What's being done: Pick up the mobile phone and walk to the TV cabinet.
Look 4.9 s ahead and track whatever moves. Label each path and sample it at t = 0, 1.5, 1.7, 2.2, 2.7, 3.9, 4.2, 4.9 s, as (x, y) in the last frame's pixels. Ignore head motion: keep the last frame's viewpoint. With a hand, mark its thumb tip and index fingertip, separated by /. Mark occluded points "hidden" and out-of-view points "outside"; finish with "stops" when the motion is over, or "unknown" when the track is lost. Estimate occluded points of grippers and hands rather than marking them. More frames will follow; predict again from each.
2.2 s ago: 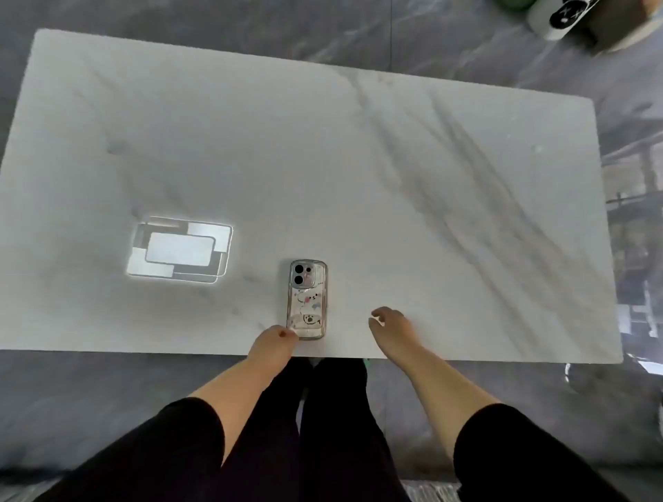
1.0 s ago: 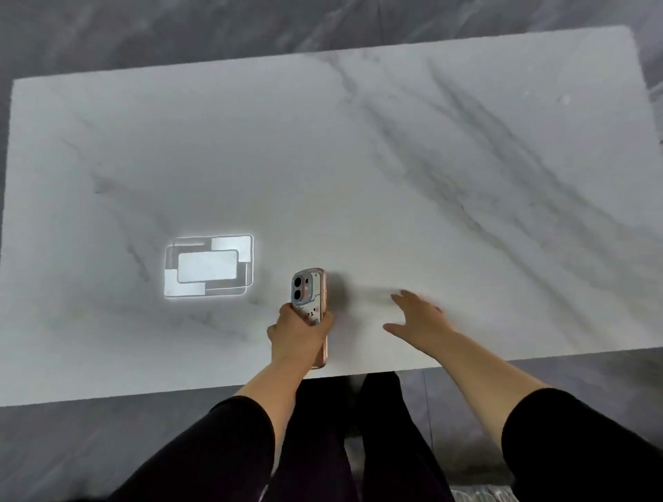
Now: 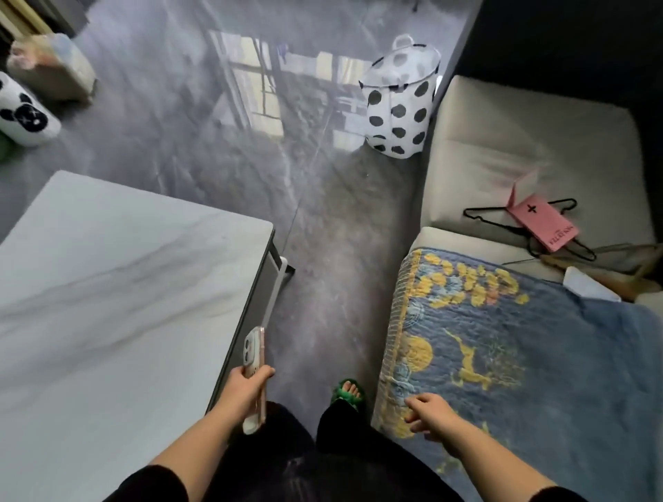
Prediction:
phone in a clear cartoon case: (254, 379) (215, 101) (179, 108) (69, 86) outside outside outside outside
left hand: (278, 369)/(258, 373) (221, 92)/(212, 114) (186, 100)/(180, 118) (72, 77)/(77, 96) outside outside outside outside
right hand: (408, 401)/(407, 414) (257, 54)/(260, 62) (198, 45)/(202, 51) (138, 25)/(145, 30) outside outside outside outside

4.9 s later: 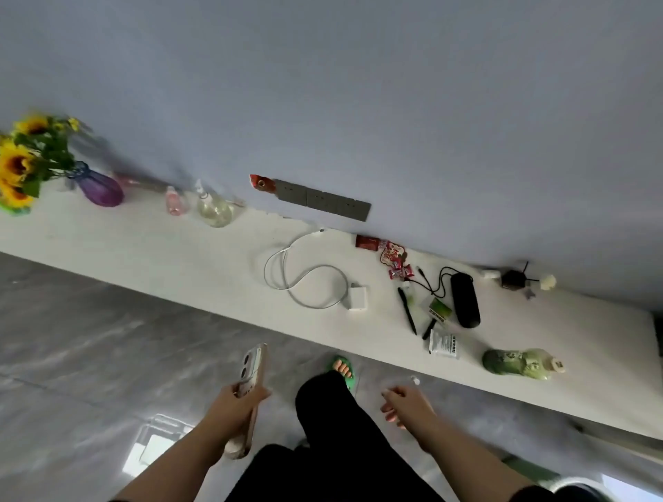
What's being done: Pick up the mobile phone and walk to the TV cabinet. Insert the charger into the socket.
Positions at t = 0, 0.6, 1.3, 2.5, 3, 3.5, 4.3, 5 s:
phone in a clear cartoon case: (247, 401) (252, 275) (247, 259) stops
white charger plug: (357, 298) (357, 298) (357, 298) (357, 296) (353, 283) (332, 231) (285, 205) (284, 201)
left hand: (270, 394)/(259, 399) (264, 277)/(254, 278) (259, 271)/(240, 249) (326, 301)/(307, 261) (331, 294)/(307, 252) (329, 296)/(308, 252) (320, 285)/(306, 268) (296, 301)/(287, 256)
right hand: (388, 394)/(383, 403) (315, 295)/(313, 298) (279, 303)/(317, 278) (349, 297)/(374, 290) (345, 279)/(357, 281) (329, 226)/(330, 231) (284, 202)/(280, 209) (281, 200)/(277, 206)

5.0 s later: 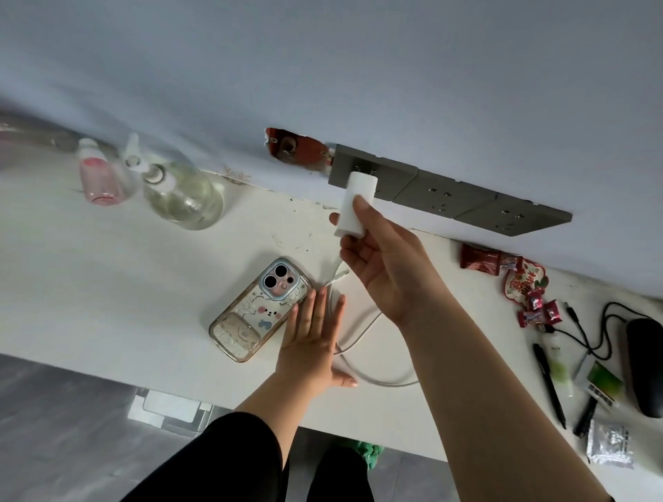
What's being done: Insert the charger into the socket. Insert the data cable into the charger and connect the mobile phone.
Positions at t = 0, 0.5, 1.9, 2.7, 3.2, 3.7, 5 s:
white data cable: (365, 331) (365, 331) (365, 331) (387, 364) (347, 370) (324, 363) (324, 362)
left hand: (358, 379)/(338, 292) (360, 380)/(336, 291) (360, 378)/(336, 291) (358, 387)/(324, 300) (298, 361)/(270, 271) (287, 312)/(263, 266) (287, 312)/(265, 266)
right hand: (354, 203)/(340, 214) (356, 194)/(343, 206) (379, 232)/(381, 260) (388, 276)/(376, 282) (344, 270)/(329, 276) (337, 253)/(322, 257) (337, 244)/(320, 247)

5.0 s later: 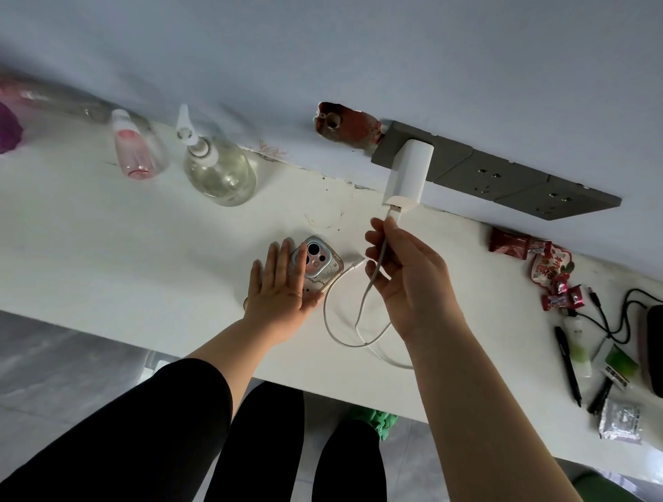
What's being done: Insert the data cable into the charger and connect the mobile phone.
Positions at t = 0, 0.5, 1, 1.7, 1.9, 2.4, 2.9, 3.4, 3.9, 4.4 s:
phone in a clear cartoon case: (305, 279) (305, 279) (305, 279) (305, 279) (299, 284) (300, 324) (294, 315) (295, 379) outside hidden
white data cable: (379, 335) (381, 329) (387, 323) (422, 295) (428, 299) (443, 300) (447, 300) (507, 339) outside outside
left hand: (319, 289)/(299, 244) (320, 290)/(298, 245) (319, 290)/(298, 245) (321, 299)/(296, 246) (316, 304)/(298, 245) (300, 335)/(282, 276) (278, 321)/(315, 299) (284, 410)/(299, 318) outside/(403, 446) outside
right hand: (385, 223)/(368, 225) (385, 220)/(370, 221) (419, 266)/(405, 269) (340, 292)/(342, 282) (334, 296)/(332, 300) (348, 350)/(341, 355) (349, 359)/(343, 371) (439, 395)/(423, 399) outside unknown

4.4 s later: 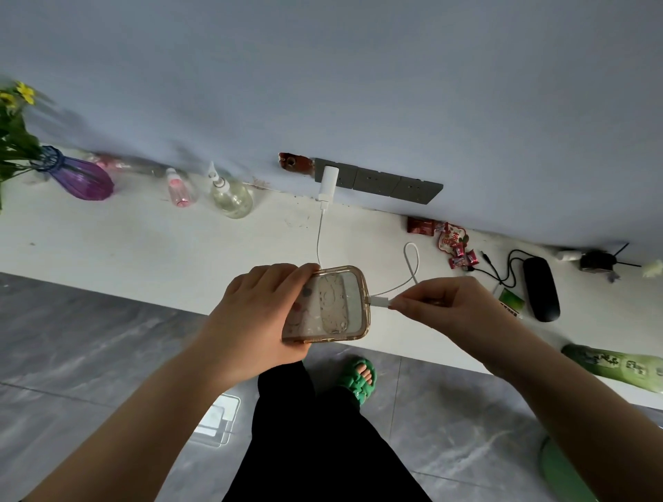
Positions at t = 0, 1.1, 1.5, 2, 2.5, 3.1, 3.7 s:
phone in a clear cartoon case: (309, 304) (329, 317) (330, 322) (334, 328) (338, 338) (288, 331) (260, 279)
white data cable: (410, 244) (419, 249) (424, 252) (425, 259) (421, 262) (382, 253) (367, 288)
left hand: (304, 345)/(309, 273) (334, 360)/(331, 284) (333, 361)/(334, 287) (334, 370)/(335, 295) (337, 381)/(336, 305) (294, 348)/(309, 320) (204, 228)/(229, 247)
right hand: (393, 302)/(387, 305) (411, 309)/(410, 313) (413, 316)/(414, 322) (412, 323)/(412, 328) (409, 333)/(409, 338) (318, 334)/(307, 310) (287, 268)/(276, 284)

